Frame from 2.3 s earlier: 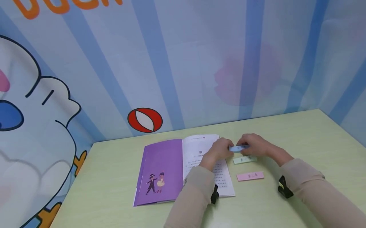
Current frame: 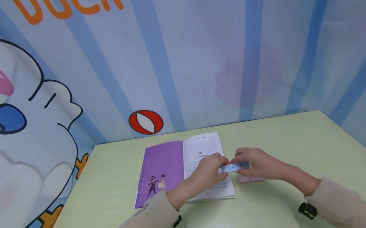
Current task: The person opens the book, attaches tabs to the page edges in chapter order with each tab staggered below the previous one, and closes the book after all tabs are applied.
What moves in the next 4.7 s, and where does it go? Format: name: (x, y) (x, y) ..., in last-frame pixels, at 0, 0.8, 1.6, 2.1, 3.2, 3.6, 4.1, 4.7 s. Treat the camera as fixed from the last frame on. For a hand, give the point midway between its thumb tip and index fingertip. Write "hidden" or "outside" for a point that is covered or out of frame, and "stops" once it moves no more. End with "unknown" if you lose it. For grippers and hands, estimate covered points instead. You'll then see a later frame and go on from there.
blue sticky tab pad: (236, 167) (233, 197) (231, 213) (231, 214) (230, 215) (229, 217) stops
left hand: (225, 165) (221, 193) (220, 208) (219, 209) (219, 209) (219, 212) stops
right hand: (230, 166) (227, 193) (226, 206) (227, 207) (227, 209) (227, 211) stops

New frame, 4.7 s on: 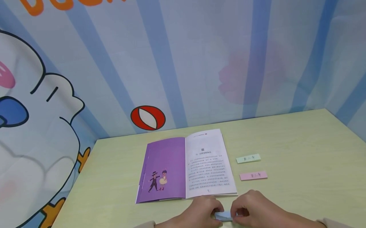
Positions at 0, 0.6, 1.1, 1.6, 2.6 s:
single blue labeled tab: hidden (228, 210) (230, 174) (229, 152) (226, 137)
left hand: (219, 211) (217, 208) (215, 189) (210, 155) (215, 139)
right hand: (229, 211) (232, 199) (233, 168) (231, 146) (228, 131)

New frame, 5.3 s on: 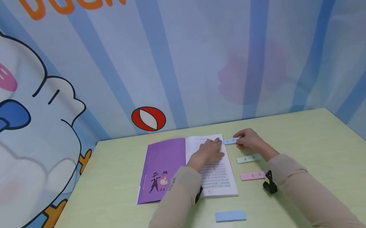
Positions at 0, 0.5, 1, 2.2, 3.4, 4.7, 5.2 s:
left hand: (220, 143) (212, 139) (201, 141) (204, 170) (210, 180) (211, 178) (212, 170)
right hand: (231, 136) (234, 133) (234, 135) (227, 163) (227, 163) (224, 158) (215, 151)

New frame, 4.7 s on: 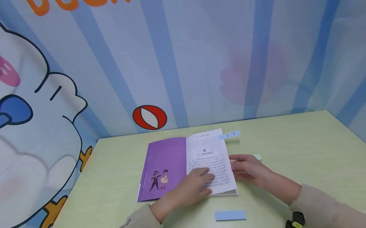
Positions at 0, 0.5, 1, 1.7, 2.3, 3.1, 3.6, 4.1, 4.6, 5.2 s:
left hand: (211, 178) (212, 170) (206, 153) (197, 153) (179, 158) (155, 162) (149, 163) (151, 160) (183, 161) (188, 146)
right hand: (225, 158) (216, 151) (203, 151) (197, 159) (193, 165) (186, 177) (184, 182) (185, 182) unknown

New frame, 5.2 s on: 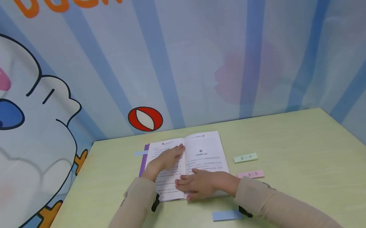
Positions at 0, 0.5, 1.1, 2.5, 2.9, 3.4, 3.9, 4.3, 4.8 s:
left hand: (184, 148) (184, 144) (186, 144) (218, 151) (226, 153) (233, 157) stops

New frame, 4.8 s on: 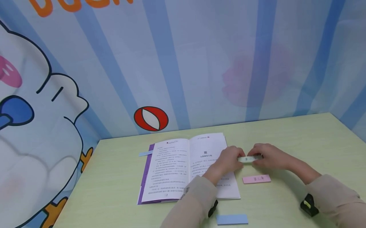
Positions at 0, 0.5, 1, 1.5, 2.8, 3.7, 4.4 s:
green sticky tab pad: (250, 159) (249, 155) (246, 156) (240, 161) (236, 181) (235, 183) (233, 185)
left hand: (238, 158) (238, 155) (236, 156) (230, 161) (224, 179) stops
right hand: (244, 157) (244, 154) (241, 155) (236, 160) (232, 176) (231, 177) (231, 180)

